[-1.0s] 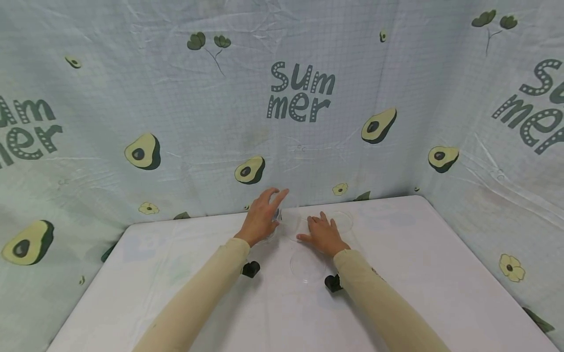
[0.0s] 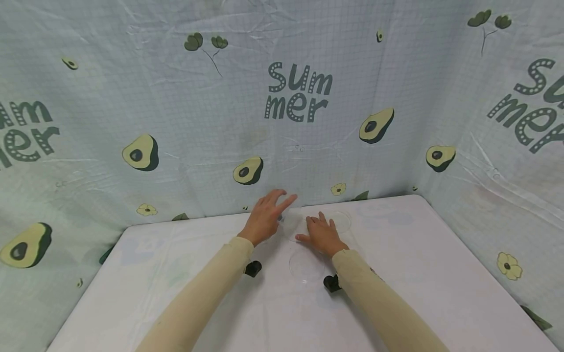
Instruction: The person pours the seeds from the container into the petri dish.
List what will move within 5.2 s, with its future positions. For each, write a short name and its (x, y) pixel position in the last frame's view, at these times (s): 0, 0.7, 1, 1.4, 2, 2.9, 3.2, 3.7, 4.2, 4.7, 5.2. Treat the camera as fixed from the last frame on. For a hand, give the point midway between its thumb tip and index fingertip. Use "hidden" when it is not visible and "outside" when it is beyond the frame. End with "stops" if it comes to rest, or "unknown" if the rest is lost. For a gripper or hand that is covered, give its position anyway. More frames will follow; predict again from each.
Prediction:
clear plastic seed container: (288, 210) (290, 211) (290, 211) (291, 211) (292, 211) (293, 213) (291, 211) (288, 212) (286, 212) (277, 213) (268, 216)
left hand: (283, 208) (286, 209) (287, 209) (288, 210) (290, 209) (291, 211) (287, 209) (281, 209) (278, 211) (270, 213) (261, 215)

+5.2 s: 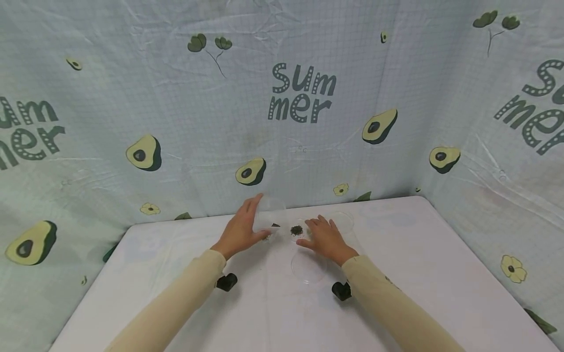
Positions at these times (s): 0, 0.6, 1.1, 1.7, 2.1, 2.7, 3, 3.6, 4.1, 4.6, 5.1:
clear plastic seed container: (270, 215) (257, 218) (246, 222) (237, 226) (229, 228) (225, 231) stops
clear petri dish lid: (308, 266) (308, 266) (308, 266) (308, 266) (308, 266) (308, 266) (308, 266) (307, 264) (306, 262) (305, 257) (304, 253)
left hand: (263, 213) (250, 216) (239, 220) (230, 224) (222, 226) (218, 229) stops
right hand: (298, 232) (296, 237) (295, 242) (295, 245) (294, 249) (293, 258) (293, 263) (298, 267) (297, 265) (295, 258) (295, 253)

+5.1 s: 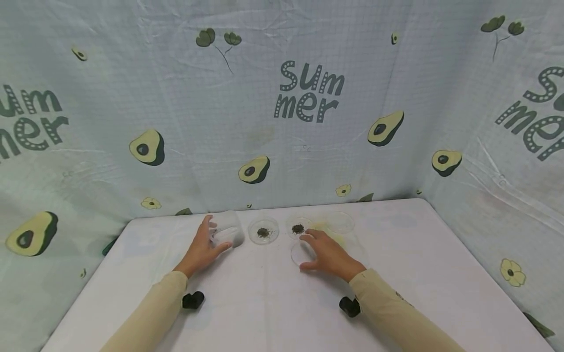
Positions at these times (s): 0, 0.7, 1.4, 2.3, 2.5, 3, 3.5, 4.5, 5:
clear petri dish lid: (306, 252) (306, 247) (306, 243) (304, 238) (303, 236) (302, 233) (302, 231) stops
right hand: (297, 252) (296, 250) (296, 244) (295, 240) (293, 238) (292, 235) (292, 232) stops

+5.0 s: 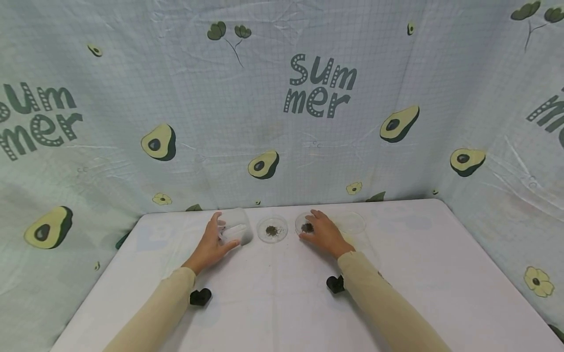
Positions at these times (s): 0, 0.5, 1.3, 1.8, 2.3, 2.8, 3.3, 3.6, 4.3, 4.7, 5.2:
clear plastic seed container: (235, 226) (235, 226) (235, 226) (236, 221) (239, 218) (246, 215) (255, 214) (260, 213) (271, 210) (277, 206) (288, 203)
left hand: (227, 226) (226, 226) (226, 224) (227, 220) (232, 217) (239, 215) (248, 213) (252, 213) (262, 211) (269, 206) (280, 204)
right hand: (300, 226) (299, 226) (309, 221) (317, 220) (323, 219) (331, 219) unknown

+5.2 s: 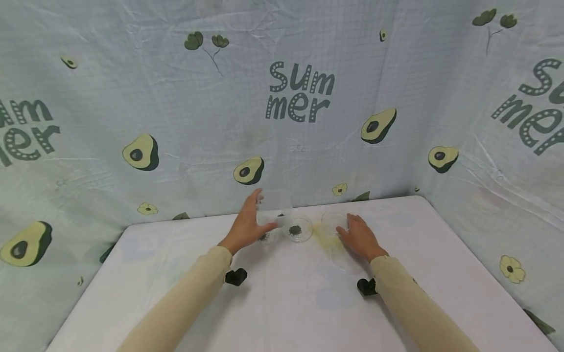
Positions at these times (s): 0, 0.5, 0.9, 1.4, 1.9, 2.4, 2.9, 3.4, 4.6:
clear plastic seed container: (274, 206) (285, 203) (290, 202) (298, 202) (305, 201) (312, 201) (321, 205) (326, 207) (335, 209)
left hand: (266, 207) (277, 203) (282, 202) (290, 202) (298, 202) (306, 202) (313, 205) (322, 207) (336, 207)

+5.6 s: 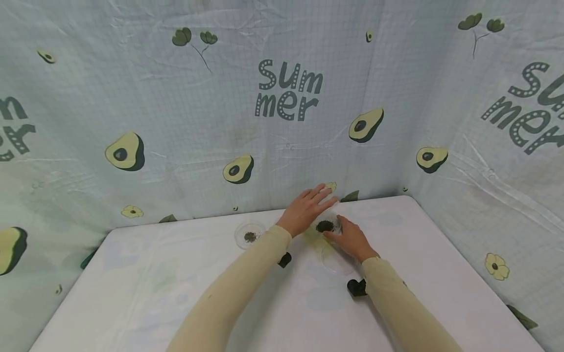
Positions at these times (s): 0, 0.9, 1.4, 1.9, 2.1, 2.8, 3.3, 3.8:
clear plastic seed container: (323, 207) (310, 205) (302, 206) (289, 210) (284, 211) (278, 215) (271, 218) (257, 220)
left hand: (323, 204) (309, 203) (300, 204) (284, 208) (280, 209) (272, 215) (264, 217) (249, 220)
right hand: (328, 224) (331, 222) (330, 223) (329, 228) (328, 231) (327, 239) (325, 246) (323, 250)

